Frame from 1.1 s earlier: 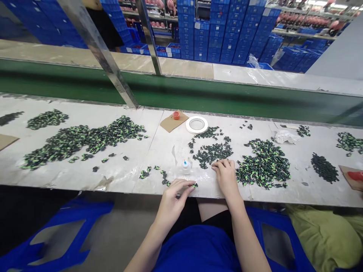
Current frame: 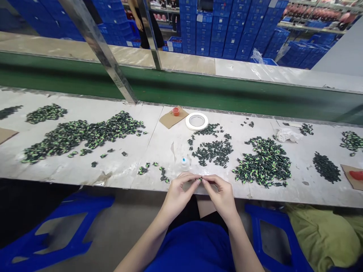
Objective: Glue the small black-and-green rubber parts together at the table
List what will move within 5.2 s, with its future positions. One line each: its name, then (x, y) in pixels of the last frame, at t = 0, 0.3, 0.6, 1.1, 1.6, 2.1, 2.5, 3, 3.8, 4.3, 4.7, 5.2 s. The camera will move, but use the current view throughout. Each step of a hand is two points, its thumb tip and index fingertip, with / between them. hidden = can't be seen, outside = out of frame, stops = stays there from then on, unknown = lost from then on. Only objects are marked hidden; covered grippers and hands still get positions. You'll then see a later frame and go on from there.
glue bottle with blue nozzle: (184, 163) (184, 163) (184, 163) (184, 163) (184, 163) (189, 164) (217, 170) (207, 175) (207, 175) (207, 175) (195, 163) (181, 161)
black-and-green rubber part: (200, 178) (203, 180) (205, 183) (205, 187) (229, 168) hidden hidden hidden hidden hidden hidden hidden
black-and-green rubber part: (167, 181) (167, 181) (167, 181) (167, 181) (165, 179) (167, 177) (186, 175) (188, 176) (188, 176) (189, 176) (185, 179) (184, 179)
small black rubber piece: (202, 178) (204, 179) (206, 182) (205, 185) hidden hidden hidden hidden hidden hidden hidden hidden
left hand: (200, 180)/(203, 179) (201, 182)/(205, 180) (202, 184)/(207, 183) (204, 186)/(206, 185) (164, 179)/(168, 176) (166, 175)/(171, 173) (186, 175)/(189, 171) (185, 177)/(187, 175) (185, 177)/(187, 176) (185, 176)/(187, 175) (181, 178)/(185, 178) (182, 179)/(186, 179)
right hand: (204, 181)/(200, 181) (205, 183)/(204, 178) (207, 185)/(209, 175) (206, 187)/(208, 177) (233, 168)/(236, 165) (184, 167)/(189, 160) (219, 170)/(219, 172) (207, 171)/(208, 178) (207, 171)/(208, 180) (209, 170)/(212, 181) (192, 167)/(203, 161) (210, 164)/(206, 160)

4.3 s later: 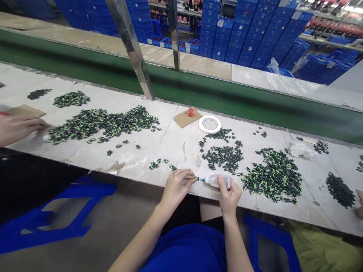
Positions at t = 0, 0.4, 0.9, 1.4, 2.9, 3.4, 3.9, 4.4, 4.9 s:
glue bottle with blue nozzle: (218, 181) (208, 167) (195, 163) stops
black-and-green rubber part: (197, 179) (194, 181) (193, 181) (200, 177) (213, 184) (217, 185) (218, 187) (236, 178) hidden
black-and-green rubber part: (175, 171) (175, 171) (175, 171) (175, 171) (175, 171) (175, 171) (175, 171) (175, 171) (189, 173)
small black rubber piece: hidden hidden hidden (225, 162) (213, 183) (217, 184) (218, 186) (237, 178) hidden
left hand: (193, 178)/(195, 178) (189, 180)/(193, 180) (190, 180)/(194, 181) (196, 179)/(199, 178) (211, 186)/(210, 177) (211, 184)/(214, 178) (213, 185)/(218, 187) (196, 185)/(201, 175) (178, 166)/(178, 170)
right hand: (219, 176)/(220, 188) (203, 170)/(214, 166) (219, 170)/(216, 165) (226, 160)/(220, 162) (216, 187)/(212, 186) (218, 188)/(215, 186) (219, 188)/(217, 191) (236, 182)/(235, 183) (187, 171)/(196, 157)

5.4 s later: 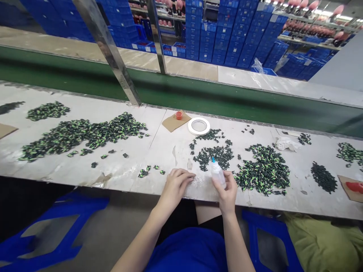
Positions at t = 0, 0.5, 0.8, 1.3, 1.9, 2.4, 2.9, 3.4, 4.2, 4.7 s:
glue bottle with blue nozzle: (218, 173) (217, 180) (212, 180) (211, 179) (211, 180) (212, 180) (204, 165) (191, 168) stops
black-and-green rubber part: (193, 177) (191, 180) (192, 179) (192, 180) (192, 179) (192, 179) (192, 181) (172, 179) (190, 184) (199, 183)
small black rubber piece: hidden hidden hidden hidden hidden hidden hidden hidden (210, 165) (202, 182)
left hand: (190, 178)/(196, 176) (188, 182)/(192, 178) (189, 180)/(192, 178) (189, 180)/(191, 179) (189, 180)/(191, 179) (189, 180)/(192, 179) (189, 181)/(192, 181) (168, 180)/(170, 180) (188, 184)/(190, 184) (195, 185)/(199, 182)
right hand: (212, 178)/(218, 175) (217, 176)/(216, 181) (209, 176)/(210, 182) (209, 176)/(209, 179) (209, 175)/(210, 180) (211, 174)/(211, 180) (200, 170)/(210, 166) (191, 179)/(203, 161) (211, 166)/(207, 169) (204, 185)/(199, 181)

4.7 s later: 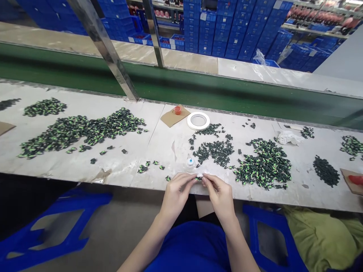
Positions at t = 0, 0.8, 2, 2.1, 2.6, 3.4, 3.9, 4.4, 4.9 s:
glue bottle with blue nozzle: (191, 163) (191, 163) (191, 163) (191, 163) (191, 163) (191, 163) (191, 163) (195, 166) (218, 172)
black-and-green rubber part: (199, 178) (202, 180) (208, 186) (208, 187) (209, 185) (209, 190) hidden hidden hidden
black-and-green rubber part: (168, 178) (168, 178) (168, 178) (168, 178) (168, 178) (168, 178) (168, 177) (166, 177) (185, 175)
small black rubber piece: (202, 177) (203, 179) (209, 186) (209, 187) (210, 185) (211, 190) hidden hidden hidden
left hand: (195, 180)/(199, 177) (200, 183)/(203, 180) (206, 188)/(209, 187) (206, 189)/(210, 188) (206, 186)/(208, 185) (211, 187)/(213, 191) (168, 180)/(168, 177) (171, 176)/(166, 174) (185, 176)/(189, 170)
right hand: (204, 179)/(199, 176) (205, 185)/(199, 182) (211, 189)/(210, 188) (211, 191)/(209, 189) (212, 188)/(210, 187) (212, 192)/(211, 190) (231, 172)/(238, 166) (189, 170)/(196, 164) (219, 169)/(218, 172)

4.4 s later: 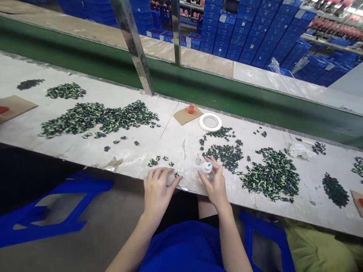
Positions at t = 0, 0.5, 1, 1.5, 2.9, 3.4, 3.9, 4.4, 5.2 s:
glue bottle with blue nozzle: (207, 168) (228, 178) (217, 180) (217, 179) (194, 160) stops
black-and-green rubber part: (176, 175) (194, 176) (196, 177) (196, 177) (191, 176) (199, 174) (205, 177) (216, 185) (236, 180)
small black rubber piece: hidden hidden hidden hidden hidden (204, 173) (205, 176) (214, 183) (236, 180)
left hand: (180, 175)/(174, 171) (193, 177)/(198, 171) (193, 176)/(195, 172) (193, 176)/(195, 173) (186, 178)/(191, 176) (196, 177)/(200, 173) (202, 179)/(205, 176) (211, 186)/(215, 183) (202, 187)/(204, 174)
right hand: (199, 171)/(206, 166) (229, 174)/(226, 177) (214, 175)/(214, 182) (214, 174)/(214, 181) (209, 164)/(206, 162) (207, 171)/(204, 172) (207, 178)/(203, 177) (217, 187)/(213, 186) (237, 184)/(235, 183)

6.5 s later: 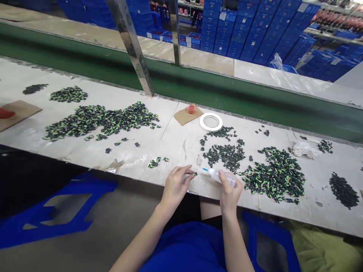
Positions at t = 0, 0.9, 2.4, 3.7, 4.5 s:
glue bottle with blue nozzle: (221, 176) (216, 178) (192, 161) stops
black-and-green rubber part: (195, 174) (195, 173) (190, 177) (202, 177) (208, 183)
small black rubber piece: hidden hidden (209, 164) (204, 177) (209, 184)
left hand: (190, 175)/(193, 167) (191, 175)/(192, 169) (188, 177)/(191, 177) (199, 179)/(203, 178) (206, 187)/(209, 185)
right hand: (220, 171)/(218, 178) (213, 172)/(214, 181) (213, 165)/(208, 165) (206, 178)/(201, 178) (211, 188)/(207, 186)

